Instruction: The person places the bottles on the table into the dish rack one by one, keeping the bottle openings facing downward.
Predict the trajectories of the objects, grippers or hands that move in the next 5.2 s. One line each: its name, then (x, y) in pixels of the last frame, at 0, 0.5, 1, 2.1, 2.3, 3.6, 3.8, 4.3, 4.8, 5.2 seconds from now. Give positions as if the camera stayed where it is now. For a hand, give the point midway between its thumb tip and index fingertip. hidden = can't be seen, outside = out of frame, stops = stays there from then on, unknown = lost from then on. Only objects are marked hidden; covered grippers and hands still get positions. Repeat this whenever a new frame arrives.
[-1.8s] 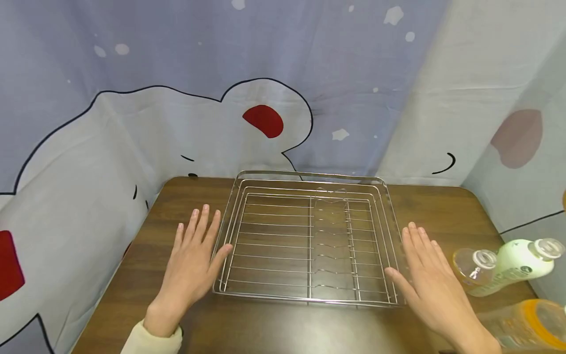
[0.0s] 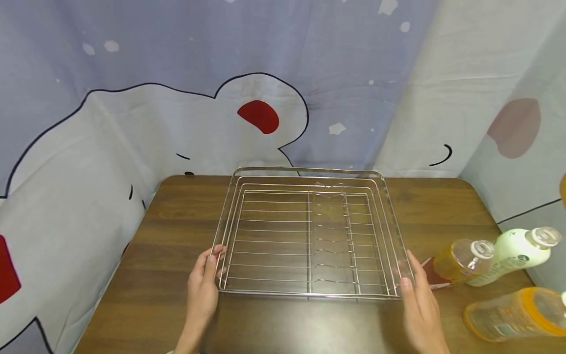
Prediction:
clear bottle with orange bands: (514, 315) (514, 315) (514, 315) (514, 315) (514, 315) (514, 315) (514, 315) (519, 308) (518, 309) (526, 307)
left hand: (217, 249) (217, 259) stops
right hand: (401, 263) (404, 267) (404, 268) (474, 278) (474, 279) (532, 305) (515, 305) (495, 305) (493, 308) (501, 302)

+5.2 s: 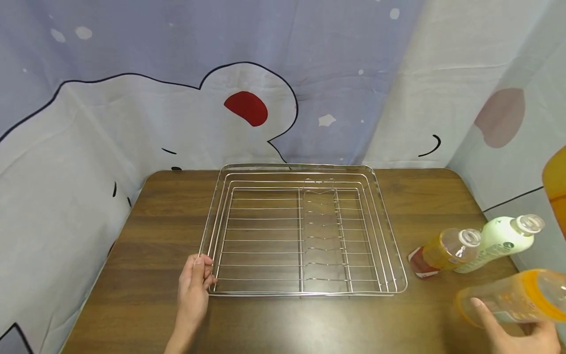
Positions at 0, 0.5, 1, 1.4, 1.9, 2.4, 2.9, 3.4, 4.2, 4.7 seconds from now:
clear bottle with orange bands: (515, 298) (508, 294) (449, 245) (386, 224) (389, 222) (403, 211) (420, 183) (413, 161) (378, 169) hidden
left hand: (207, 259) (206, 259) (207, 259) (207, 259) (206, 259) (206, 259) (206, 259) (204, 253) (210, 245) unknown
right hand: (487, 289) (466, 285) (408, 256) (360, 238) (363, 234) (377, 225) (395, 202) (400, 180) (387, 175) unknown

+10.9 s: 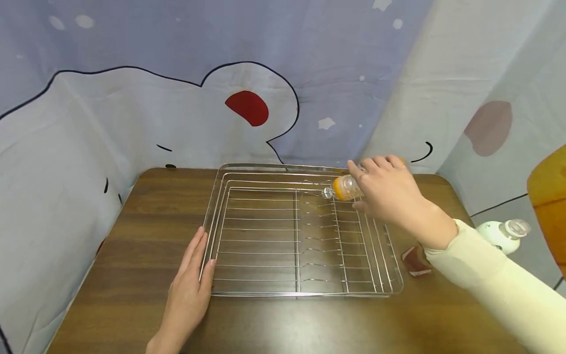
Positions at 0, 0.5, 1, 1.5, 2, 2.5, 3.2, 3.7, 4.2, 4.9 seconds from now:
tea bottle with yellow and red label: (417, 260) (417, 260) (417, 260) (417, 260) (417, 260) (417, 260) (417, 260) (429, 241) (427, 241) (423, 242)

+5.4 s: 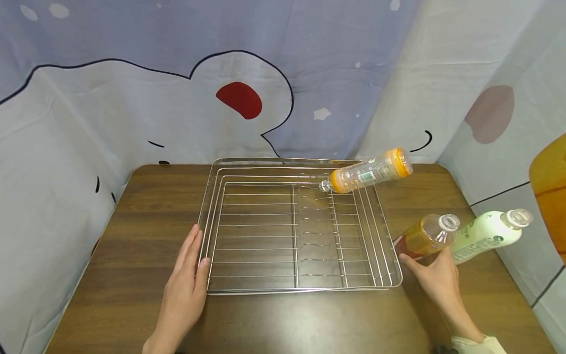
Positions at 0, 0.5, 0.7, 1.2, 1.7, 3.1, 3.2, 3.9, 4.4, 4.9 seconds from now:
tea bottle with yellow and red label: (424, 238) (424, 237) (429, 234) (445, 225) (444, 218) (390, 196) (387, 196) (375, 201) (371, 203) (370, 203)
right hand: (411, 247) (411, 246) (415, 242) (424, 233) (429, 231) (404, 200) (403, 198) (391, 193) (386, 194) (384, 193)

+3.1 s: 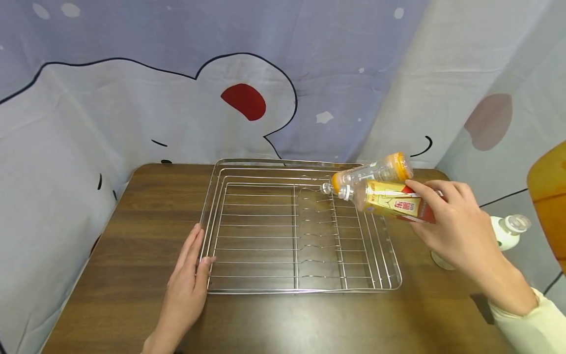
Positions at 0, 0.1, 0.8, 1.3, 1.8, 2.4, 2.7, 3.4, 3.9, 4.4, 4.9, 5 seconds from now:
tea bottle with yellow and red label: (392, 199) (389, 199) (377, 204) (374, 205) (372, 205) (372, 205) (371, 207) (363, 209) stops
right hand: (405, 203) (404, 201) (392, 196) (387, 197) (385, 196) (385, 196) (383, 197) (374, 201) (369, 198) stops

